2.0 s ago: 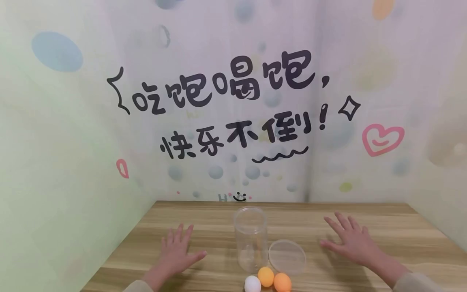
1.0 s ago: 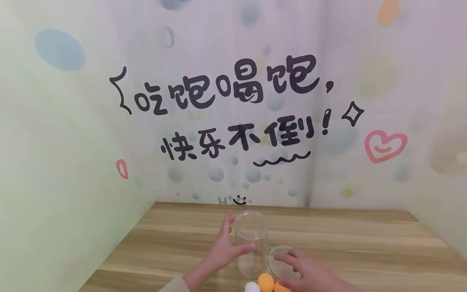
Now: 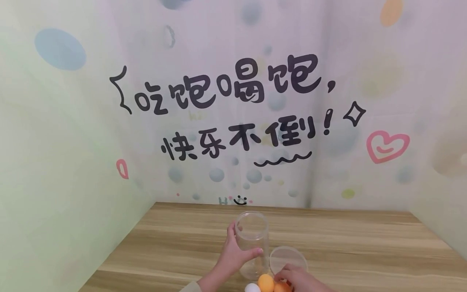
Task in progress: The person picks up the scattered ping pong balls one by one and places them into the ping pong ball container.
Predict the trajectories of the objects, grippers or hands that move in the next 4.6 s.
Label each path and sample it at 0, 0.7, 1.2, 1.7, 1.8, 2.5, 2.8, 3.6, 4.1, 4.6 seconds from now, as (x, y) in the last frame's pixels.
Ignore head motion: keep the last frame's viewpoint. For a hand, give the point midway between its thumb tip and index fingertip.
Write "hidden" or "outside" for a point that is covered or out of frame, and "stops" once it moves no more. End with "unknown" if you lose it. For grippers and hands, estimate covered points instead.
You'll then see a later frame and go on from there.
orange ping pong ball: (282, 288) (282, 286) (287, 263) (279, 223) (276, 218) (256, 220) (251, 223) (239, 258) stops
right hand: (274, 290) (274, 288) (279, 263) (273, 224) (272, 219) (255, 221) (252, 225) (250, 225) (253, 225) (265, 233)

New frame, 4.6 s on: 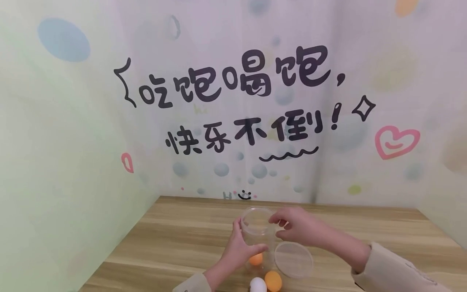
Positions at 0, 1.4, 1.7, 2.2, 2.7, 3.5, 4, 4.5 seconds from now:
yellow-orange ping pong ball: (273, 281) (282, 259) (284, 224) (268, 213) (264, 251) stops
right hand: (272, 229) (279, 262) (279, 227) (265, 216) (265, 221) (278, 259) unknown

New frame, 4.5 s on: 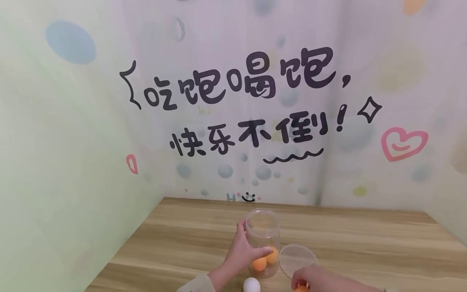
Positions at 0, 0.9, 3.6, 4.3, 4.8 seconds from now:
orange ping pong ball: (301, 289) (275, 216) (262, 244) stops
orange ping pong ball: hidden hidden hidden (286, 233) (271, 216)
right hand: outside (271, 218) unknown

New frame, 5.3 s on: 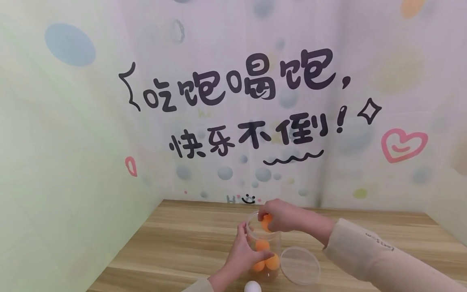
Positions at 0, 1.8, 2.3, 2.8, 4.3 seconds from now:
orange ping pong ball: (267, 222) (266, 256) stops

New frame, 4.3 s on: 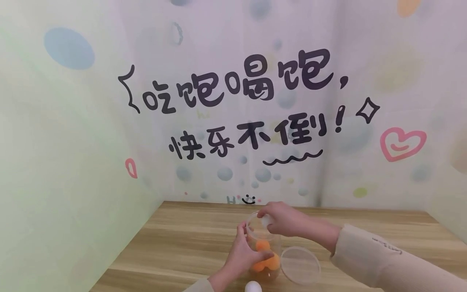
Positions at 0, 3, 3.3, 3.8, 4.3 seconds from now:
white ping pong ball: (267, 222) (255, 242) stops
yellow-orange ping pong ball: hidden hidden (292, 266) (275, 221) (272, 221)
right hand: (265, 222) outside (286, 270) (269, 223) (266, 221)

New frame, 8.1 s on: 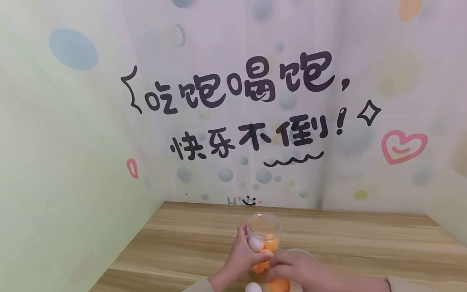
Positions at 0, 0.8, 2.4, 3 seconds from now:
orange ping pong ball: (279, 285) (267, 230) (269, 246) (269, 246)
left hand: (259, 238) (260, 238) (252, 279) (253, 291)
right hand: (270, 285) (266, 226) (271, 223) (273, 223)

